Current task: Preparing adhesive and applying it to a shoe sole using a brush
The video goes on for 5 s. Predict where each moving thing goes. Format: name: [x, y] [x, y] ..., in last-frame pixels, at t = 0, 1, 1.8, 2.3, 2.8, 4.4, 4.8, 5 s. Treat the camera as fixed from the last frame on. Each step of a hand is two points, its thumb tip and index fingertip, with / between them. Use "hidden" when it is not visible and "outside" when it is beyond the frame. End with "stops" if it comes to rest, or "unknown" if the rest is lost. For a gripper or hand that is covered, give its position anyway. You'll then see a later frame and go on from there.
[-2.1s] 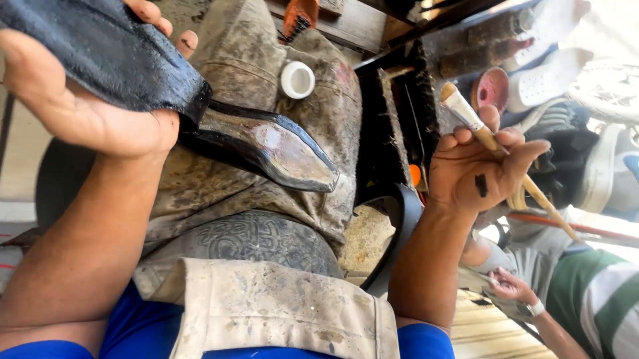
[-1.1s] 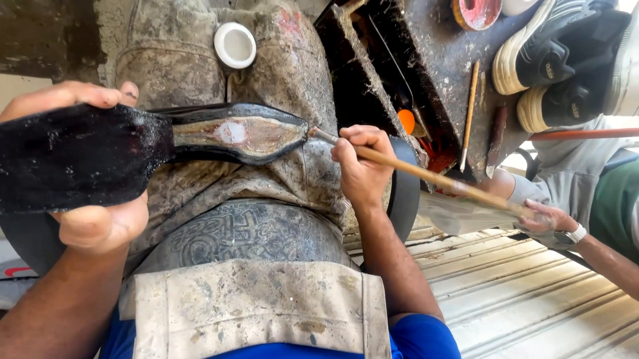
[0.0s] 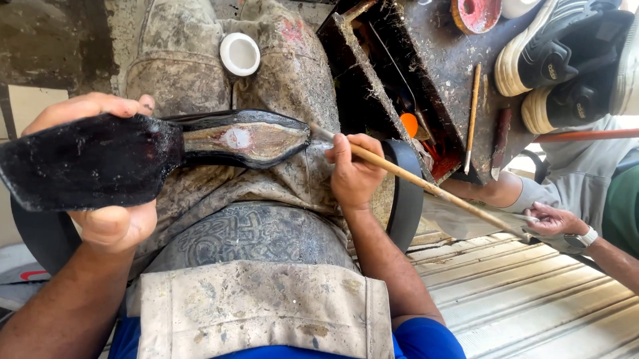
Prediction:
black dress shoe with peeled-back sole: [198, 141] [201, 140] [193, 139] [196, 140] [201, 138] [197, 147] [192, 125] [232, 70]
long wooden-handled brush: [419, 182] [410, 196] [418, 172] [403, 208] [415, 191] [505, 104] [490, 94] [490, 94]
left hand: [105, 207]/[108, 117] [102, 200]/[110, 118] [114, 209]/[98, 116] [119, 206]/[109, 112] [121, 209]/[114, 113] [145, 160]/[162, 83] [14, 72]/outside outside
right hand: [335, 139]/[342, 141] [329, 143]/[334, 145] [327, 133]/[334, 136] [329, 164]/[329, 173] [331, 155]/[334, 162] [482, 152]/[487, 139] [421, 167]/[426, 157] [281, 204]/[290, 125]

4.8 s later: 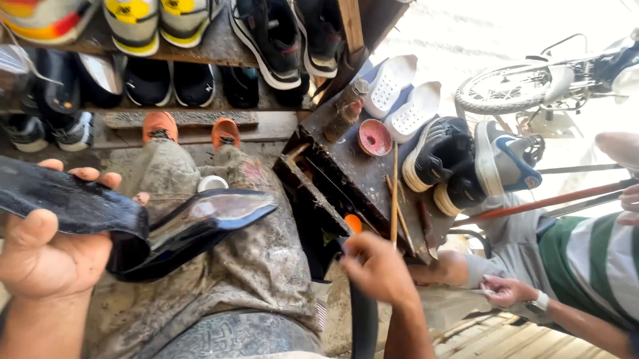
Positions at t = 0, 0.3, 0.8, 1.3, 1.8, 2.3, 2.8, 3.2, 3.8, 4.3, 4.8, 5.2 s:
black dress shoe with peeled-back sole: [165, 237] [191, 197] [328, 159] [366, 139] [278, 73] outside outside outside outside outside outside outside
left hand: [52, 215]/[60, 165] [73, 151]/[67, 96] [252, 154]/[219, 82] [247, 229]/[262, 220] [221, 128]/[251, 117] outside outside outside outside outside outside outside
right hand: [353, 250]/[355, 241] [236, 295]/[243, 231] [277, 199]/[287, 181] [328, 197]/[344, 180] [249, 149]/[252, 122] [174, 124]/[182, 88] [218, 141]/[220, 125] [197, 124]/[199, 109] [196, 149]/[197, 133] [224, 166]/[226, 154] [231, 170]/[233, 159] [178, 120]/[174, 93]

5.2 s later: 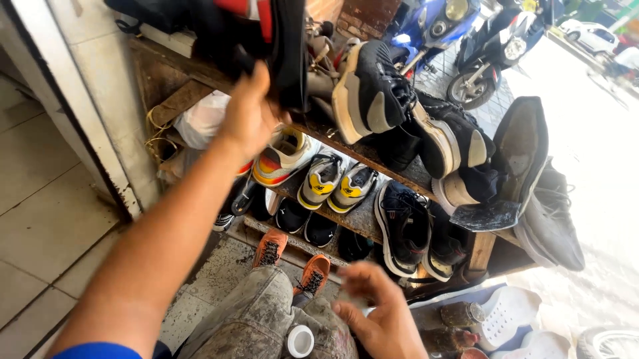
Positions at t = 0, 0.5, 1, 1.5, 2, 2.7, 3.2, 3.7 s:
black dress shoe with peeled-back sole: [285, 50] [378, 253] [359, 295] [385, 331] [354, 338] outside outside outside
left hand: [264, 69]/[272, 75] [316, 297]/[318, 248] [306, 277]/[318, 224] [263, 309]/[267, 271] outside/[258, 358] [251, 344]/[249, 319] outside/[270, 338] [231, 339]/[263, 334]
right hand: [330, 303]/[337, 280] [352, 291]/[374, 281] [350, 343]/[360, 328] [370, 352]/[395, 310] outside/[373, 309] outside outside outside

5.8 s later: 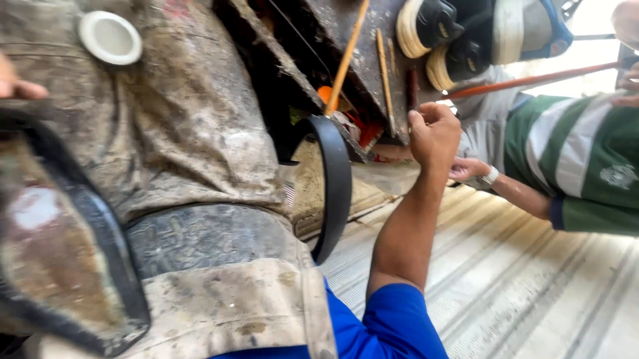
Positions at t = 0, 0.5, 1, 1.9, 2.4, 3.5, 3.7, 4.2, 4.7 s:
black dress shoe with peeled-back sole: [40, 199] [7, 160] [23, 145] [7, 157] [8, 162] [2, 162] [2, 165] outside [36, 153]
left hand: outside/[39, 9] outside outside outside outside outside outside outside outside
right hand: [412, 117]/[419, 111] [261, 93]/[265, 72] [186, 129]/[181, 100] [194, 142]/[180, 111] [111, 114]/[11, 89] [102, 113]/[12, 94] [104, 117]/[20, 102] [106, 116]/[37, 113] [124, 124]/[90, 125]

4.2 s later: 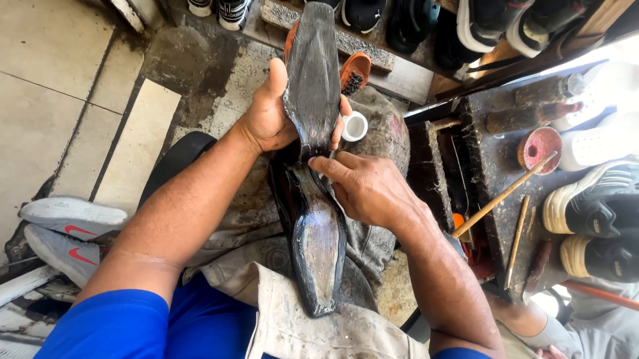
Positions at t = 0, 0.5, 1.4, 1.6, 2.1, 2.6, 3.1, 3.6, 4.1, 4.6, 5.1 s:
black dress shoe with peeled-back sole: [310, 191] [310, 191] [308, 195] [308, 197] [303, 191] [308, 193] [294, 186] [324, 196] [314, 189] [312, 186] [305, 192]
long wooden-handled brush: [504, 194] [504, 194] [504, 194] [504, 194] [504, 194] [504, 194] [527, 207] [574, 250] [452, 161] [462, 145] [473, 176]
left hand: [273, 65]/[348, 117] [270, 63]/[351, 110] [269, 68]/[344, 119] [273, 69]/[345, 121] [254, 60]/[335, 111] [245, 59]/[328, 109] [307, 114]/[328, 103] [287, 90]/[351, 115] [265, 74]/[342, 102] [256, 67]/[340, 97] [260, 69]/[336, 96]
right hand: [338, 184]/[311, 166] [340, 192]/[324, 183] [332, 186]/[311, 172] [332, 186]/[311, 174] [356, 229]/[354, 220] [351, 233]/[345, 223] [479, 223]/[495, 216] [531, 226]/[546, 231] [391, 145]/[392, 141] [402, 133]/[409, 135] [463, 148]/[459, 161]

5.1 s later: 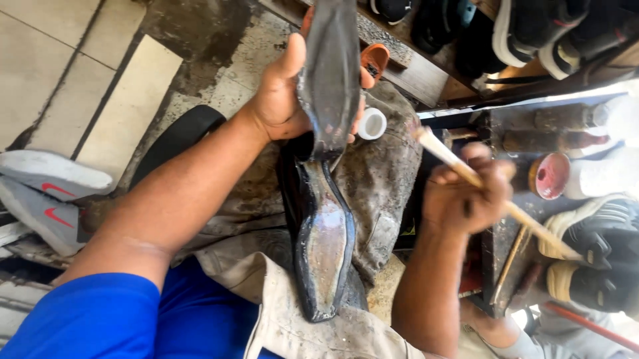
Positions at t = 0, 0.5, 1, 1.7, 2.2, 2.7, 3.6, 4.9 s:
long wooden-handled brush: [499, 197] [482, 198] [460, 242] [479, 256] [494, 271] [516, 229] [471, 149] [517, 197]
left hand: [293, 47]/[366, 89] [292, 38]/[369, 88] [298, 43]/[367, 77] [299, 43]/[370, 82] [303, 48]/[375, 97] [302, 46]/[373, 94] [296, 25]/[364, 73] [333, 34]/[375, 61]
right hand: [482, 162]/[475, 175] [384, 156]/[396, 156] [351, 183]/[359, 191] [364, 174]/[372, 184] [360, 185]/[362, 192] [375, 188]/[378, 197] [387, 131]/[392, 129] [365, 121]/[374, 123]

